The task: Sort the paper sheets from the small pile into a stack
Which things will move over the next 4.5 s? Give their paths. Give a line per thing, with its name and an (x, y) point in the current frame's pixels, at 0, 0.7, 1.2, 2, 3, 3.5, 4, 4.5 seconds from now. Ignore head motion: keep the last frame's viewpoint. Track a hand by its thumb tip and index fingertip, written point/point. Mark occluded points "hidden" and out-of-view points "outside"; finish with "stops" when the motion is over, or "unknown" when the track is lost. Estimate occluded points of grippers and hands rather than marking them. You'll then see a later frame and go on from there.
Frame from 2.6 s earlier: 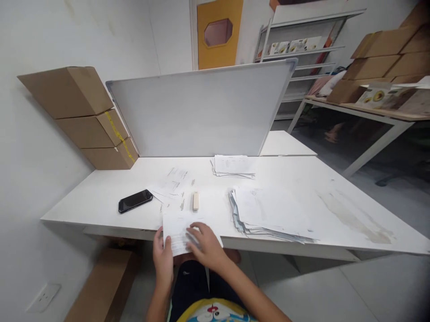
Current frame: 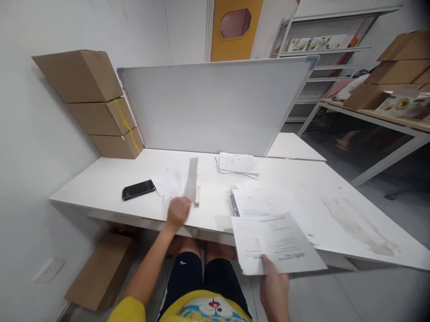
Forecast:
printed paper sheet with bold headings: (274, 242) (234, 233) (215, 214) (200, 218) (198, 217) (198, 218) (200, 219) (207, 224)
left hand: (199, 211)/(198, 207) (217, 276)/(219, 260) (185, 213)/(187, 208) (183, 205)/(186, 202) (178, 209)/(177, 202) (181, 214)/(183, 205) (181, 212)/(184, 205) (177, 213)/(175, 202)
right hand: (259, 254)/(264, 244) (235, 247)/(240, 233) (229, 231)/(230, 220) (220, 225)/(220, 218) (214, 218)/(211, 203) (203, 208)/(195, 202) (201, 211)/(195, 200) (227, 241)/(215, 228)

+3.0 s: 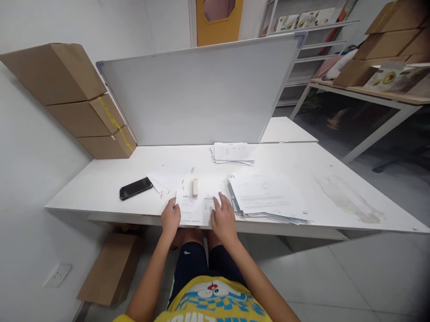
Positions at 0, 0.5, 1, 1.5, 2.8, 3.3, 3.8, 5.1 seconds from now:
printed paper sheet with bold headings: (198, 210) (198, 211) (199, 212) (207, 216) (270, 190) (283, 189) (289, 185) (289, 185)
faintly printed paper sheet: hidden hidden hidden hidden (171, 179) (173, 173) (175, 188) (219, 213)
left hand: (177, 205)/(176, 198) (181, 209)/(182, 201) (181, 208)/(183, 200) (176, 209)/(174, 198) (175, 191)/(171, 188) (165, 190)/(167, 190) (176, 202)/(176, 199) (159, 198)/(164, 200)
right hand: (213, 209)/(209, 195) (202, 201)/(194, 196) (200, 204)/(194, 194) (227, 230)/(214, 219) (253, 207)/(246, 199) (252, 206)/(244, 202) (215, 207)/(211, 202) (233, 222)/(241, 211)

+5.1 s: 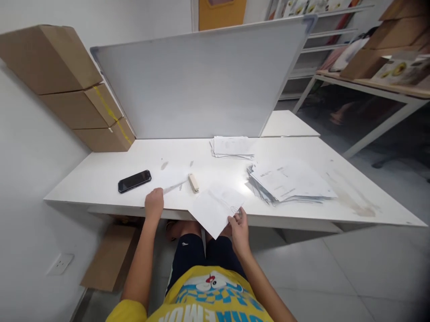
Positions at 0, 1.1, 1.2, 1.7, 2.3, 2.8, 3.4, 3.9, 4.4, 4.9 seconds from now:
faintly printed paper sheet: (216, 207) (216, 209) (217, 209) (216, 209) (217, 215) hidden hidden hidden hidden hidden
paper sheet with title and logo: (173, 186) (167, 189) (168, 188) (163, 182) (181, 205) (215, 211) (213, 179) (208, 196) (207, 208) (211, 203)
left hand: (157, 192)/(162, 194) (160, 209)/(161, 200) (159, 208)/(162, 201) (140, 196)/(145, 191) (157, 216)/(159, 214) (190, 216)/(189, 211) (187, 191)/(183, 186) (183, 193)/(176, 191) (188, 195)/(189, 187) (202, 189)/(203, 179)
right hand: (230, 216)/(238, 205) (234, 220)/(241, 210) (234, 219)/(241, 210) (234, 219)/(242, 210) (231, 224)/(224, 219) (222, 231)/(217, 223) (241, 196)/(243, 190) (228, 196)/(227, 196) stops

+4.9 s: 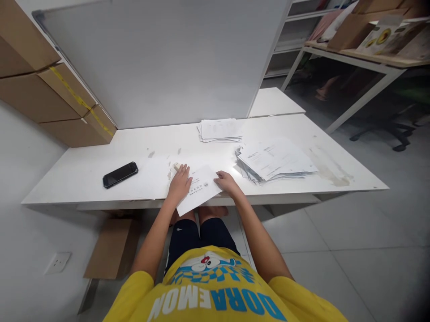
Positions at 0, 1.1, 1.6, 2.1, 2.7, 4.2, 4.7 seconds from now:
paper sheet with title and logo: (198, 190) hidden (270, 156) (268, 151) (272, 151) stops
paper sheet with printed table: hidden hidden hidden (148, 185) (148, 185) (146, 185) (154, 197)
printed paper form: hidden hidden hidden (215, 129) (218, 132) (212, 167) (207, 165)
left hand: (190, 177)/(190, 166) (187, 179)/(183, 166) (187, 178)/(183, 166) (187, 179)/(183, 167) (188, 182)/(184, 169) (135, 206)/(134, 200) (136, 205)/(134, 201)

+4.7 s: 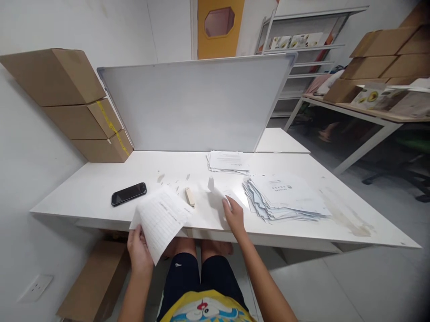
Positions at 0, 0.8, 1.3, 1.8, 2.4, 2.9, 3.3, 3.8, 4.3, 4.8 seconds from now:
paper sheet with printed table: (161, 220) (167, 228) (170, 225) (190, 227) (183, 242) (188, 244) hidden hidden hidden hidden
printed paper form: (218, 194) (187, 225) (189, 227) (257, 206) (206, 231) (204, 225) (211, 220) (252, 205) (287, 192) (287, 192)
left hand: (142, 227)/(141, 222) (168, 235)/(174, 226) (174, 229)/(172, 226) (171, 230)/(173, 227) (178, 229)/(177, 224) (184, 227)/(184, 222) (191, 217)/(194, 214) (181, 221)/(181, 215) (197, 210)/(196, 195) (195, 207)/(195, 193)
right hand: (224, 204)/(221, 198) (181, 258)/(177, 234) (208, 245)/(195, 228) (240, 241)/(243, 224) (211, 255)/(198, 232) (211, 257)/(202, 230) (230, 215)/(229, 206) unknown

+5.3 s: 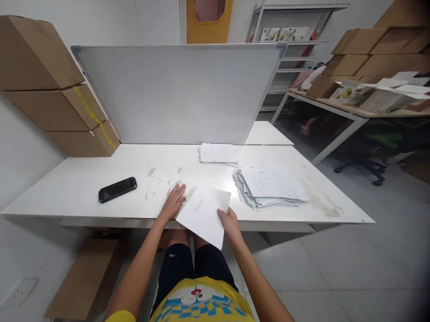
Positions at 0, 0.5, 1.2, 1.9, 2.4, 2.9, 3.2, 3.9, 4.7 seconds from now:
mostly blank paper sheet: (204, 214) (192, 217) (192, 209) (203, 211) (288, 179) (271, 181) stops
blank white paper sheet: (220, 153) (220, 153) (220, 153) (220, 153) (220, 153) (220, 153) (219, 152) (195, 207) (198, 211)
left hand: (185, 196)/(188, 187) (167, 189)/(177, 185) (193, 197)/(192, 184) (177, 202)/(180, 191) (177, 206)/(176, 192) (178, 207)/(178, 195) (177, 208)/(177, 198) (177, 207)/(182, 198) (176, 216)/(177, 214)
right hand: (217, 208)/(215, 203) (204, 214)/(203, 205) (197, 212)/(195, 209) (211, 217)/(209, 215) (299, 192)/(297, 194) (254, 169)/(256, 163) (206, 165)/(207, 158) (203, 219)/(199, 213) (220, 211)/(216, 207)

